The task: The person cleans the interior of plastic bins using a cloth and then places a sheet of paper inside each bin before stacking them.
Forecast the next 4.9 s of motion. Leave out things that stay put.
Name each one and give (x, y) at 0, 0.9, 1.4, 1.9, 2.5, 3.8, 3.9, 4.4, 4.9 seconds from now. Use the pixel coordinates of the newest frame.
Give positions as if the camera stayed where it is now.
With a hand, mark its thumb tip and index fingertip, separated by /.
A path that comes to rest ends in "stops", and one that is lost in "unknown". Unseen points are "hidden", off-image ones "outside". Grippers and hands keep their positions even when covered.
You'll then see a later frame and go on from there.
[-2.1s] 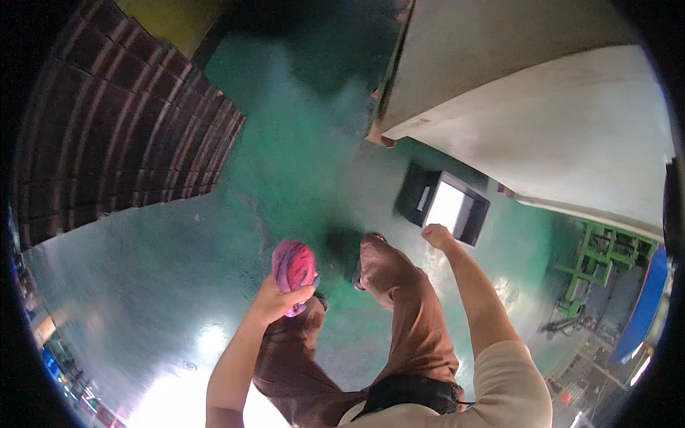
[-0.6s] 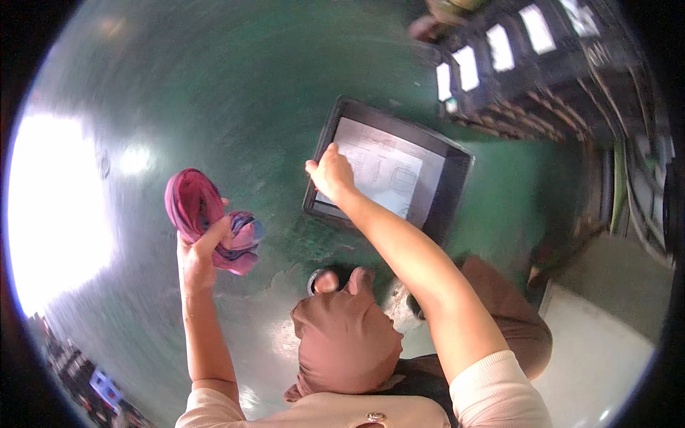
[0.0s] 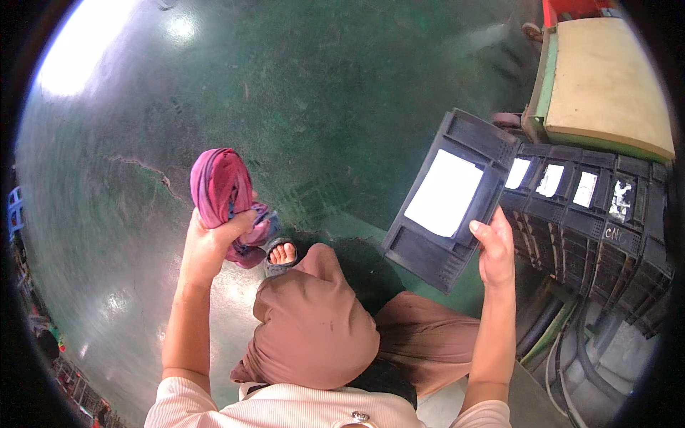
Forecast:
pink and blue cloth: (227, 201) (269, 105) (289, 72) (290, 77) (313, 115) (273, 41) (278, 97) (298, 215) (244, 242)
small black plastic bin: (452, 200) (407, 159) (406, 165) (399, 165) (422, 194) (375, 86) (375, 95) (329, 121) (329, 121)
large white paper sheet: hidden hidden hidden hidden hidden hidden hidden (341, 127) (321, 121)
small white paper label: (443, 193) (421, 170) (413, 174) (413, 179) (425, 212) (441, 202) stops
left hand: (251, 216)/(248, 195) (297, 153)/(281, 142) (342, 104)/(321, 83) (342, 107)/(326, 93) (369, 143)/(352, 121) (332, 59)/(308, 28) (332, 100)/(326, 69) (295, 223)/(308, 211) (242, 244)/(236, 224)
right hand: (475, 224)/(472, 192) (420, 118)/(421, 128) (502, 190)/(508, 188) (470, 206)/(480, 211) (526, 295)/(529, 294) (461, 219)/(457, 219) (450, 219)/(446, 217) (458, 197)/(470, 208) (358, 128)/(374, 122)

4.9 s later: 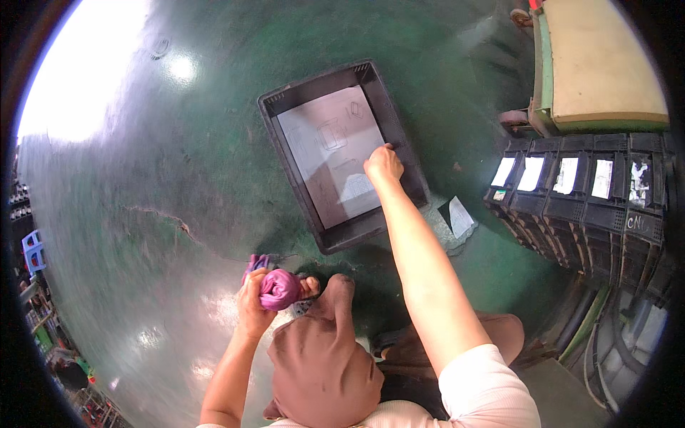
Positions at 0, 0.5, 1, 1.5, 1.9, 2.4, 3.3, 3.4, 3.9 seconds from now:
pink and blue cloth: (276, 288) (248, 291) (251, 298) (211, 270) (153, 275) (140, 314) (328, 179) (332, 171) (353, 159)
small black plastic bin: (342, 155) (342, 155) (342, 155) (336, 137) (339, 170) (341, 146) (328, 182) (331, 176) (326, 170)
large white paper sheet: (335, 155) (433, 108) (451, 133) stops
left hand: (275, 293)/(267, 276) (252, 297)/(241, 286) (256, 302)/(221, 284) (187, 278)/(187, 262) (124, 310)/(123, 286) (87, 312)/(95, 290) (254, 180)/(237, 156) (250, 176)/(242, 155) (246, 169)/(240, 150)
right hand: (374, 158)/(388, 150) (482, 125)/(490, 125) (333, 207)/(351, 175) (440, 174)/(421, 175) (403, 220)/(391, 216) (427, 237)/(412, 213) (358, 210)/(358, 184) (315, 184)/(332, 153) (349, 174)/(365, 148)

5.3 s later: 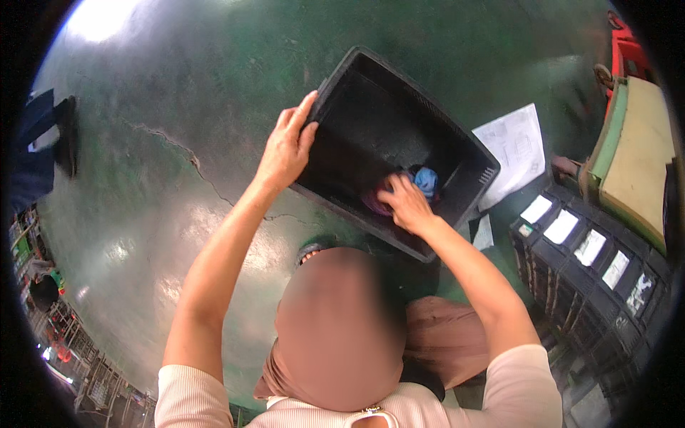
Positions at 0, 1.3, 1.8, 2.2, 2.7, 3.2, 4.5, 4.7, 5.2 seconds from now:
pink and blue cloth: (407, 188) (377, 80) (471, 214) (419, 250) (287, 194) (376, 226) (255, 376) (217, 339) (180, 312)
small black plastic bin: (387, 153) (389, 153) (402, 165) (402, 164) (389, 163) outside stops
large white paper sheet: (512, 152) (512, 152) (512, 152) (512, 152) (512, 152) (512, 152) (563, 186) (401, 120) (350, 148)
left hand: (313, 127)/(312, 95) (314, 131)/(297, 118) (323, 125)/(297, 119) (321, 123)/(298, 119) (309, 115)/(296, 108) (352, 238)/(351, 180) (277, 350)/(259, 351) (235, 331)/(211, 300) (175, 304)/(164, 269)
right hand: (394, 204)/(380, 198) (378, 75)/(380, 58) (476, 215)/(486, 203) (398, 266)/(408, 251) (280, 211)/(292, 188) (503, 180)/(498, 169) (528, 219)/(569, 201) (389, 240)/(387, 205) (351, 222)/(352, 189)

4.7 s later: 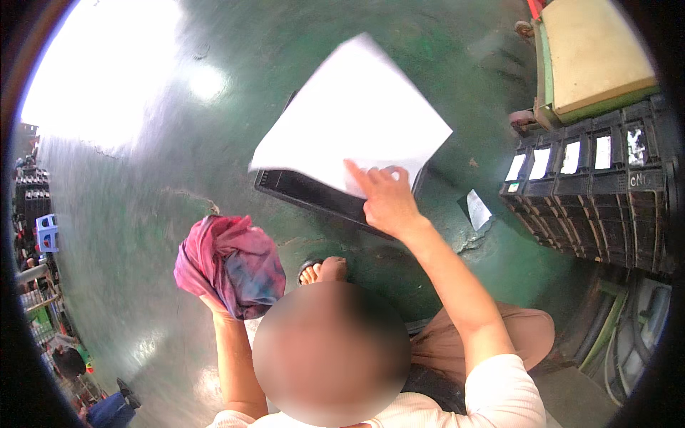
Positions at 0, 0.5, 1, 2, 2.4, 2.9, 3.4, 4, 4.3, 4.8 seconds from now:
pink and blue cloth: (229, 265) (203, 270) (206, 271) (164, 278) (578, 22) (568, 50) (481, 45) (367, 114) (377, 115) (502, 58)
large white paper sheet: (353, 120) (337, 168) (339, 167) (297, 55) stops
dark plastic bin: hidden hidden hidden hidden hidden hidden hidden (484, 86) (476, 92) (500, 61)
left hand: (244, 253)/(228, 227) (201, 259)/(196, 236) (206, 259)/(199, 239) (115, 265)/(135, 213) (575, 1)/(561, 1) (562, 23)/(557, 28) (472, 21)/(463, 22) (347, 112)/(351, 96) (357, 111)/(361, 101) (520, 63)/(479, 39)
right hand: (370, 200)/(351, 162) (349, 217)/(345, 194) (348, 197)/(336, 163) (614, 46)/(599, 12) unknown

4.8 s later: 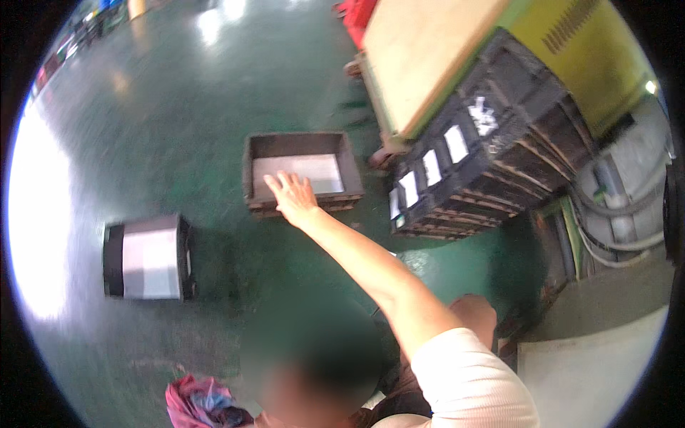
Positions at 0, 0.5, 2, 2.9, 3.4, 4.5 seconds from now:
pink and blue cloth: (203, 404) (220, 364) outside outside (228, 414) (195, 420)
dark plastic bin: (541, 102) (539, 101) (304, 140) (302, 150) stops
dark plastic bin marked CNC: (514, 144) (514, 144) (514, 144) (514, 144) (518, 132) (308, 286)
left hand: outside/(183, 390) (197, 373)/(208, 340) outside outside/(194, 414) outside/(210, 405) outside/(179, 410)
right hand: (278, 199)/(275, 180) (592, 137)/(600, 111) (288, 175)/(284, 170) (338, 175)/(318, 146) (570, 166)/(569, 150) (300, 329)/(299, 324)

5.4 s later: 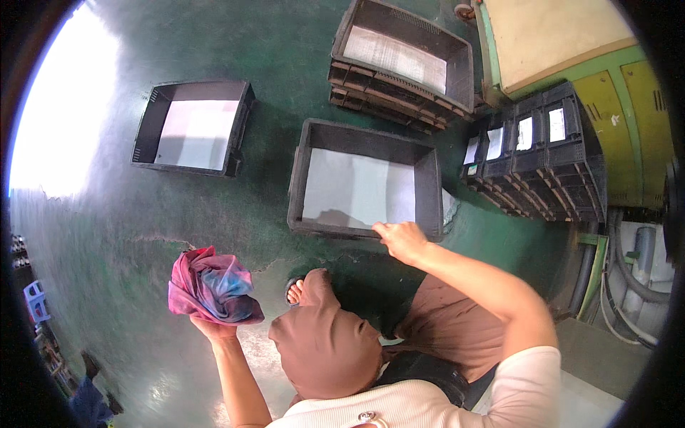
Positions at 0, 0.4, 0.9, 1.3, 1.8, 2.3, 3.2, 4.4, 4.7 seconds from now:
pink and blue cloth: (213, 287) (211, 297) (193, 314) (212, 296) (207, 286) (240, 262) (268, 205) (313, 249) (332, 246)
dark plastic bin: (385, 111) (385, 111) (385, 111) (394, 110) (412, 98) (409, 105) (403, 99) (428, 108) (426, 109)
dark plastic bin: (401, 59) (401, 59) (401, 59) (395, 84) (424, 81) (411, 89) (411, 91) (429, 95) (429, 96)
dark plastic bin marked CNC: (366, 182) (420, 88) (425, 29) (436, 27) (445, 30) (429, 34) (441, 59) (448, 55) (453, 61)
left hand: (191, 297)/(198, 275) (190, 315)/(195, 287) (175, 323)/(178, 295) (185, 308)/(195, 280) (181, 298)/(192, 269) (214, 278)/(225, 246) (240, 199)/(251, 176) (286, 291)/(295, 248) (327, 252)/(312, 213)
right hand: (386, 241)/(380, 229) (471, 179)/(465, 162) (451, 65)/(446, 44) (456, 63)/(447, 48) (429, 124)/(426, 117) (458, 121)/(461, 112) (424, 130)/(430, 131) (488, 103)/(469, 102) (490, 115)/(471, 111)

